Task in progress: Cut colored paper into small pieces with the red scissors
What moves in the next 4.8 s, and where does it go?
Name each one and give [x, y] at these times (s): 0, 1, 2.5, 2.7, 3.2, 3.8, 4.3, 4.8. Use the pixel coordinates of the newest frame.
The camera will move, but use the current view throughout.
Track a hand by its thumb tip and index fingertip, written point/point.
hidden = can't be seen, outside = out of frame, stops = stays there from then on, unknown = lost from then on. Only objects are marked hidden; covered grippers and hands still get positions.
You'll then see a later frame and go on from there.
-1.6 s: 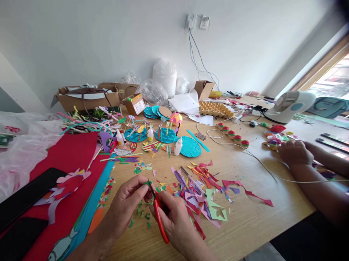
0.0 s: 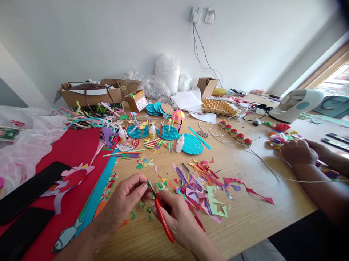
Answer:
red-handled scissors: [158, 206] [158, 207] [159, 208] [158, 208] [158, 208] [158, 209] [164, 203] [166, 200]
small green paper piece: [148, 184] [146, 184] [145, 186] [145, 186] [146, 188] [146, 188] [145, 187] [141, 164]
left hand: [148, 184]/[149, 192] [148, 185]/[150, 190] [144, 186]/[147, 190] [143, 187]/[146, 191] [147, 188]/[150, 194] [147, 188]/[148, 194] [146, 188]/[146, 193] [137, 166]/[138, 170]
right hand: [153, 206]/[160, 214] [152, 206]/[163, 216] [154, 209]/[165, 217] [152, 208]/[163, 217] [152, 208]/[161, 216] [152, 210]/[164, 219] [154, 205]/[164, 211] [157, 205]/[168, 210]

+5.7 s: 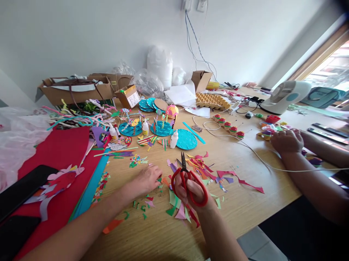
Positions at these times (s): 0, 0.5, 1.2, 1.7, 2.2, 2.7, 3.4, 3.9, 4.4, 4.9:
red-handled scissors: [185, 177] [182, 176] [181, 178] [173, 173] [168, 165] [165, 166] [153, 194] [153, 195] [154, 197] [155, 200]
small green paper piece: hidden hidden hidden [156, 178] [150, 173] [147, 174] [143, 172] [143, 174] [141, 176] [140, 178]
left hand: [159, 181]/[161, 180] [159, 179]/[163, 178] [160, 179]/[162, 183] [157, 175]/[153, 174] [150, 174]/[150, 176] [146, 176]/[146, 184] [142, 173]/[145, 178] [143, 176]/[146, 180] [140, 176]/[142, 180] [139, 178]/[142, 183]
right hand: [186, 182]/[178, 185] [182, 178]/[175, 183] [181, 181]/[175, 187] [163, 182]/[166, 178] [154, 177]/[162, 171] [150, 175]/[157, 173] [149, 192]/[152, 198] [149, 194]/[156, 202] [151, 198]/[160, 205] [149, 202]/[159, 207]

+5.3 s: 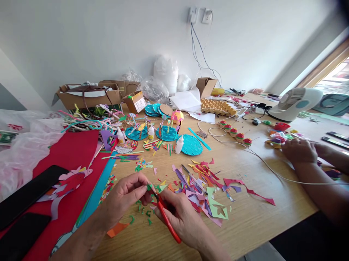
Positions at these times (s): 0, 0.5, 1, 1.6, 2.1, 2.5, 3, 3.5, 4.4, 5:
red-handled scissors: [161, 207] [161, 209] [161, 206] [162, 208] [162, 210] [162, 210] [161, 210] [161, 209] [161, 210] [169, 191]
small green paper piece: [149, 188] [147, 188] [147, 183] [150, 186] [148, 188] [146, 187] [147, 188] [148, 188] [144, 187] [139, 163]
left hand: [149, 187]/[152, 192] [147, 187]/[148, 192] [146, 183]/[148, 186] [152, 189]/[152, 196] [149, 188]/[149, 195] [146, 187]/[147, 192] [146, 188]/[148, 192] [148, 188]/[151, 193] [143, 185]/[144, 191] [136, 165]/[138, 169]
right hand: [154, 209]/[166, 213] [155, 209]/[168, 216] [154, 207]/[166, 214] [155, 208]/[165, 216] [156, 209]/[168, 217] [156, 210]/[168, 218] [153, 212]/[164, 219] [153, 212]/[164, 217] [154, 211]/[166, 219] [163, 189]/[172, 197]

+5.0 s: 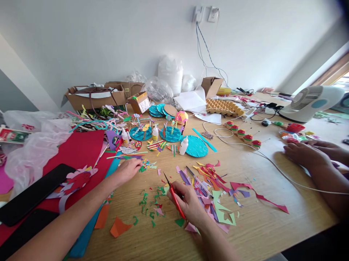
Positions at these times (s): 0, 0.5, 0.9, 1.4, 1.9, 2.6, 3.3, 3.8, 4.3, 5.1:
red-handled scissors: [173, 193] [179, 190] [170, 193] [177, 184] [201, 180] [197, 182] [191, 182] [182, 176] [170, 174] [180, 170]
left hand: [140, 166]/[142, 169] [144, 168]/[146, 172] [149, 184]/[151, 191] [149, 182]/[153, 185] [165, 188]/[171, 187] [164, 191]/[168, 193] stops
right hand: [167, 191]/[176, 200] [171, 189]/[175, 197] [166, 190]/[174, 200] [174, 180]/[180, 192] [195, 175]/[192, 185] [191, 176]/[190, 187] [185, 180]/[185, 189] [176, 184]/[182, 183] [168, 182]/[170, 179] [169, 176]/[175, 173]

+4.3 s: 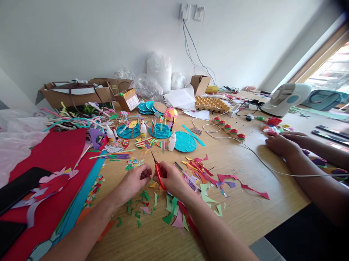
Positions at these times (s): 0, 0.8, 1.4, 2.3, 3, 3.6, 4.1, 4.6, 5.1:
red-handled scissors: [158, 170] [166, 165] [165, 170] [154, 194] [154, 200] [154, 206] [156, 210] stops
small light green paper strip: hidden [155, 174] [144, 163] [143, 176] [141, 181] [137, 187] [141, 193] [139, 195] [139, 197]
right hand: [155, 178]/[157, 175] [155, 172]/[161, 169] [157, 171]/[162, 176] [150, 193]/[156, 197] [152, 200]/[160, 209] [152, 207]/[161, 215] [156, 210]/[164, 218] [154, 213]/[161, 218] [155, 214]/[164, 221]

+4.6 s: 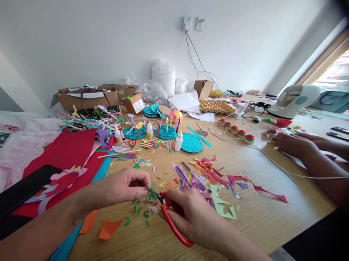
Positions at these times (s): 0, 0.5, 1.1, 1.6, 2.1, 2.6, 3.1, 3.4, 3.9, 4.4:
red-handled scissors: [166, 207] [166, 209] [167, 207] [168, 184] [162, 173] [170, 169] [161, 172] [160, 172] [170, 164] [167, 193]
small light green paper strip: [149, 189] [149, 192] [145, 188] [145, 188] [151, 185] [156, 176] [156, 182] [155, 183] [156, 174] [151, 171]
left hand: [148, 194]/[145, 196] [144, 197]/[141, 202] [144, 190]/[140, 193] [144, 191]/[140, 194] [149, 183]/[148, 189] [156, 179]/[153, 187] [155, 186]/[156, 194] [155, 187]/[155, 194] [158, 177]/[159, 185] [152, 172]/[152, 178]
right hand: [165, 210]/[172, 216] [166, 211]/[175, 218] [168, 210]/[177, 217] [153, 204]/[166, 198] [152, 188]/[157, 183] [155, 180]/[163, 176] [157, 182]/[160, 180] [155, 183]/[157, 179] [156, 173]/[163, 170] [164, 192]/[170, 198]

